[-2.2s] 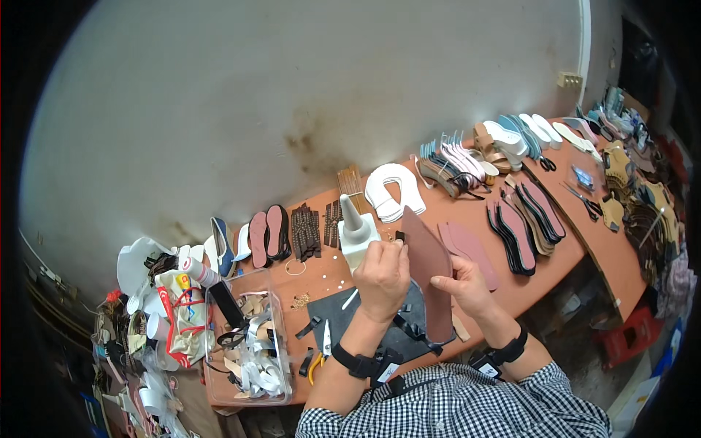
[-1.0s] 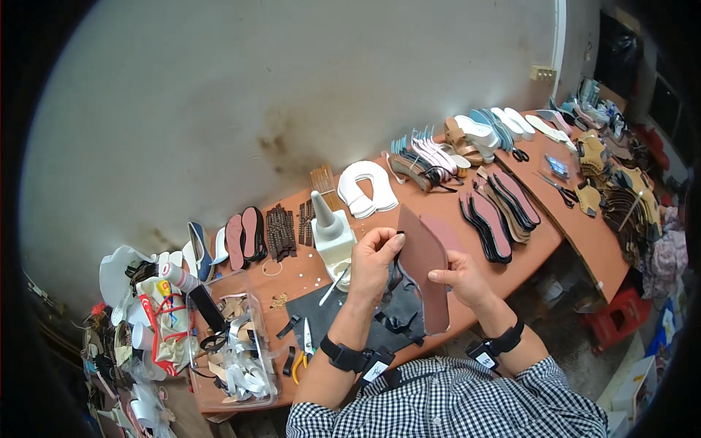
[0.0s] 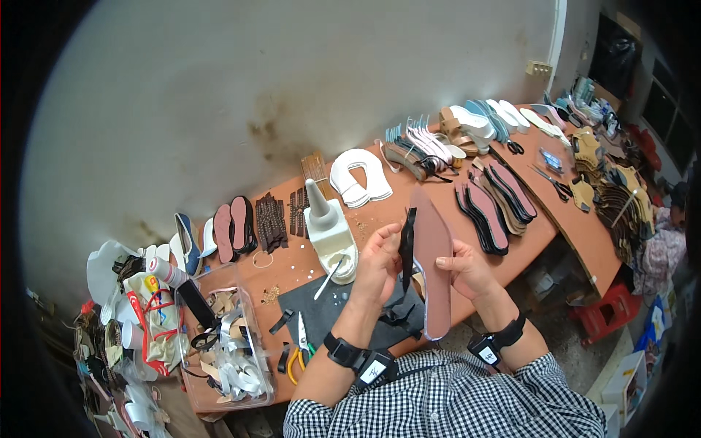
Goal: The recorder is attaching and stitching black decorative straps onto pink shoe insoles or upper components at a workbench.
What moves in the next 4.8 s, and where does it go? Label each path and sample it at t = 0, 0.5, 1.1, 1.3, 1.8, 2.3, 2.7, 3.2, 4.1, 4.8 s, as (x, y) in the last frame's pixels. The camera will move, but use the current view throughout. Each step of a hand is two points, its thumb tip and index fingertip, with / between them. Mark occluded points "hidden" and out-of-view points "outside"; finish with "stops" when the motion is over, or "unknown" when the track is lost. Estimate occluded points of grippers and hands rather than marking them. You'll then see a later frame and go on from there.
pink pointed insole: (433, 258) (432, 256) (432, 256) (434, 256) (438, 258) (445, 259) (455, 256) (451, 253) (433, 254) (443, 261)
long black edging strip: (407, 252) (405, 247) (408, 233) (409, 231) (414, 239) (417, 252) (428, 250) (429, 239) (409, 234) (427, 241)
left hand: (398, 237)/(399, 228) (401, 239)/(405, 236) (405, 237)/(407, 243) (406, 234)/(406, 245) (413, 228)/(414, 237) (418, 217)/(423, 224) (426, 240)/(426, 241) (427, 244)/(429, 246) (410, 239)/(410, 248) (425, 248)/(425, 252)
right hand: (438, 261)/(430, 247) (438, 260)/(431, 244) (437, 262)/(430, 247) (438, 261)/(431, 247) (444, 262)/(437, 249) (451, 264)/(446, 252) (459, 259)/(456, 248) (455, 258)/(453, 245) (437, 258)/(433, 245) (441, 223)/(438, 217)

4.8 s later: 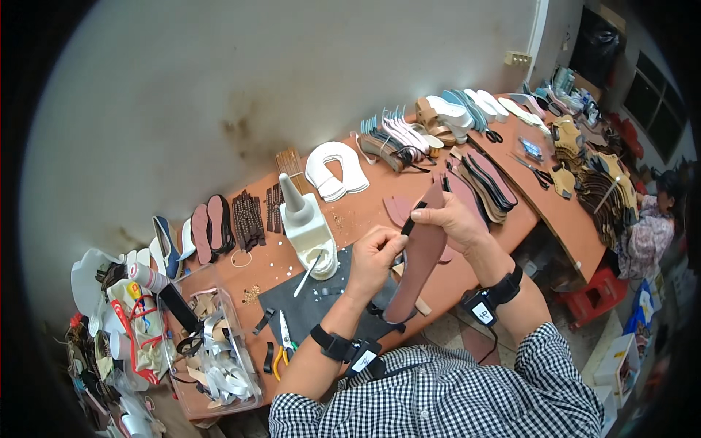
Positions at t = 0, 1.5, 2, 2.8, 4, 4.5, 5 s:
pink pointed insole: (422, 252) (432, 249) (418, 239) (438, 230) (444, 231) (438, 234) (432, 236)
long black edging strip: (404, 232) (415, 240) (399, 234) (418, 237) (427, 238) (422, 237) (415, 235)
left hand: (403, 239)/(403, 244) (413, 242)/(407, 231) (400, 224)/(403, 232) (401, 252)/(409, 242) (423, 272)/(423, 246) (415, 246)/(415, 243) (409, 243)/(406, 239)
right hand: (417, 214)/(415, 207) (439, 201)/(439, 194) (426, 245)/(418, 239) (435, 236)/(426, 225) (441, 229)/(433, 219) (437, 230)/(426, 222) (431, 232)/(417, 228)

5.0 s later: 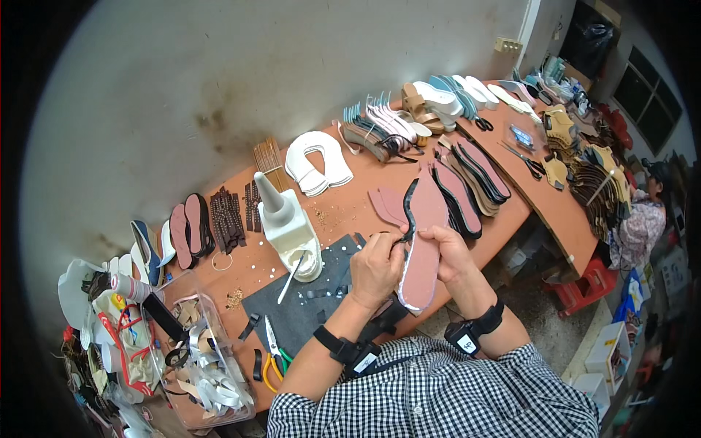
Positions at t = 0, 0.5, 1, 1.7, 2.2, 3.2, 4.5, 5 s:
pink pointed insole: (424, 235) (422, 235) (421, 236) (419, 233) (419, 238) (419, 243) (433, 227) (438, 226)
long black edging strip: (406, 235) (405, 236) (405, 237) (400, 235) (401, 242) (402, 249) (411, 250) (413, 252)
left hand: (399, 244)/(396, 240) (398, 244)/(395, 240) (399, 246)/(393, 243) (394, 240)/(390, 239) (397, 248)/(394, 249) (398, 257)/(394, 259) (397, 274)/(401, 264) (400, 282)/(400, 272)
right hand: (423, 231)/(408, 227) (420, 231)/(406, 227) (420, 232)/(412, 225) (418, 230)/(413, 222) (416, 239)/(412, 225) (419, 243)/(415, 234) (423, 228)/(423, 219) (428, 220)/(430, 213)

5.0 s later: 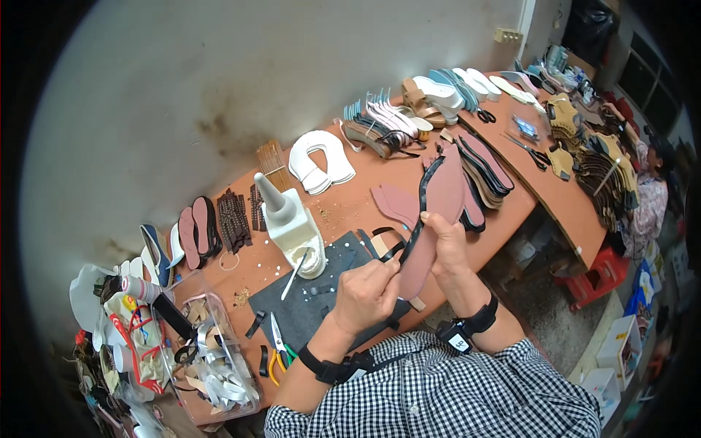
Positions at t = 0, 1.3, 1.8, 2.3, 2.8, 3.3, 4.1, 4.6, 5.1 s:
pink pointed insole: (435, 220) (435, 212) (426, 209) (421, 219) (423, 224) (422, 222) (414, 229) (411, 241) (408, 238)
long black edging strip: (409, 246) (401, 240) (401, 222) (400, 228) (403, 230) (398, 230) (397, 230) (395, 237) (391, 232)
left hand: (396, 277)/(395, 267) (395, 262)/(387, 259) (396, 235)/(388, 235) (393, 235)/(393, 236) (395, 233)/(395, 235) (395, 240)/(399, 236) (388, 235)/(387, 232) (390, 244)/(389, 243) (389, 243)/(388, 242)
right hand: (424, 214)/(426, 207) (422, 210)/(413, 214) (415, 223)/(399, 221) (416, 229)/(405, 225) (416, 228)/(410, 222) (414, 230)/(411, 222) (408, 230)/(403, 228) (408, 236)/(401, 233) (404, 233)/(397, 233)

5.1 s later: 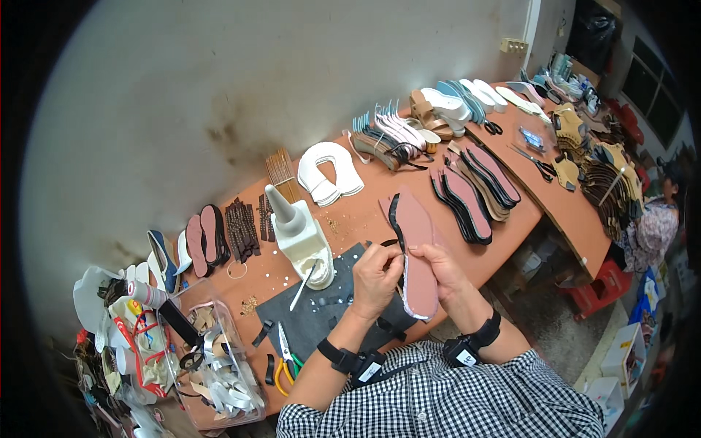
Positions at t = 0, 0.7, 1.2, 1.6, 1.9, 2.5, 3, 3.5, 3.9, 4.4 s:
pink pointed insole: (417, 252) (416, 243) (414, 245) (420, 239) (426, 240) (420, 240) (425, 244) (433, 239) (444, 233) (447, 234)
long black edging strip: (401, 245) (399, 244) (399, 248) (402, 244) (410, 248) (404, 248) (405, 260) (401, 262) (417, 265) (421, 266)
left hand: (399, 257)/(398, 255) (396, 253)/(394, 253) (397, 261)/(394, 260) (401, 263)/(401, 256) (415, 272)/(418, 260) (402, 240)/(402, 249) (393, 257)/(398, 271) (395, 274)/(387, 279) (405, 268)/(405, 275) (417, 279)/(417, 281)
right hand: (413, 246)/(407, 247) (411, 248)/(407, 243) (410, 251)/(405, 245) (412, 251)/(410, 245) (418, 249)/(414, 248) (410, 251)/(408, 243) (413, 254)/(409, 246) (422, 246)/(421, 239) (433, 237)/(427, 238) (438, 238)/(431, 236)

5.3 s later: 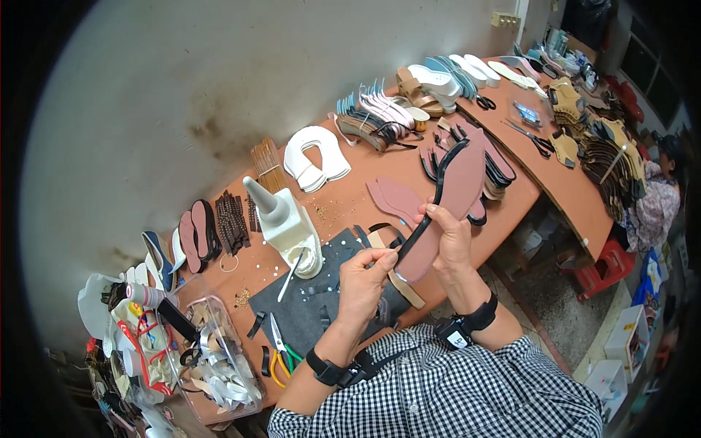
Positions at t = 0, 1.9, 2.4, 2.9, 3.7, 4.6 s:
pink pointed insole: (445, 207) (434, 216) (416, 226) (408, 228) (407, 238) (397, 227)
long black edging strip: (405, 247) (395, 256) (383, 250) (390, 241) (390, 242) (379, 235)
left hand: (393, 254)/(395, 252) (391, 278)/(388, 257) (370, 265)/(370, 261) (387, 246)/(388, 237) (382, 247)/(384, 251) (373, 241)/(376, 239)
right hand: (432, 205)/(431, 201) (426, 229)/(415, 223) (412, 237)/(395, 233) (405, 243)/(393, 239) (405, 242)/(394, 233) (391, 239)/(388, 227)

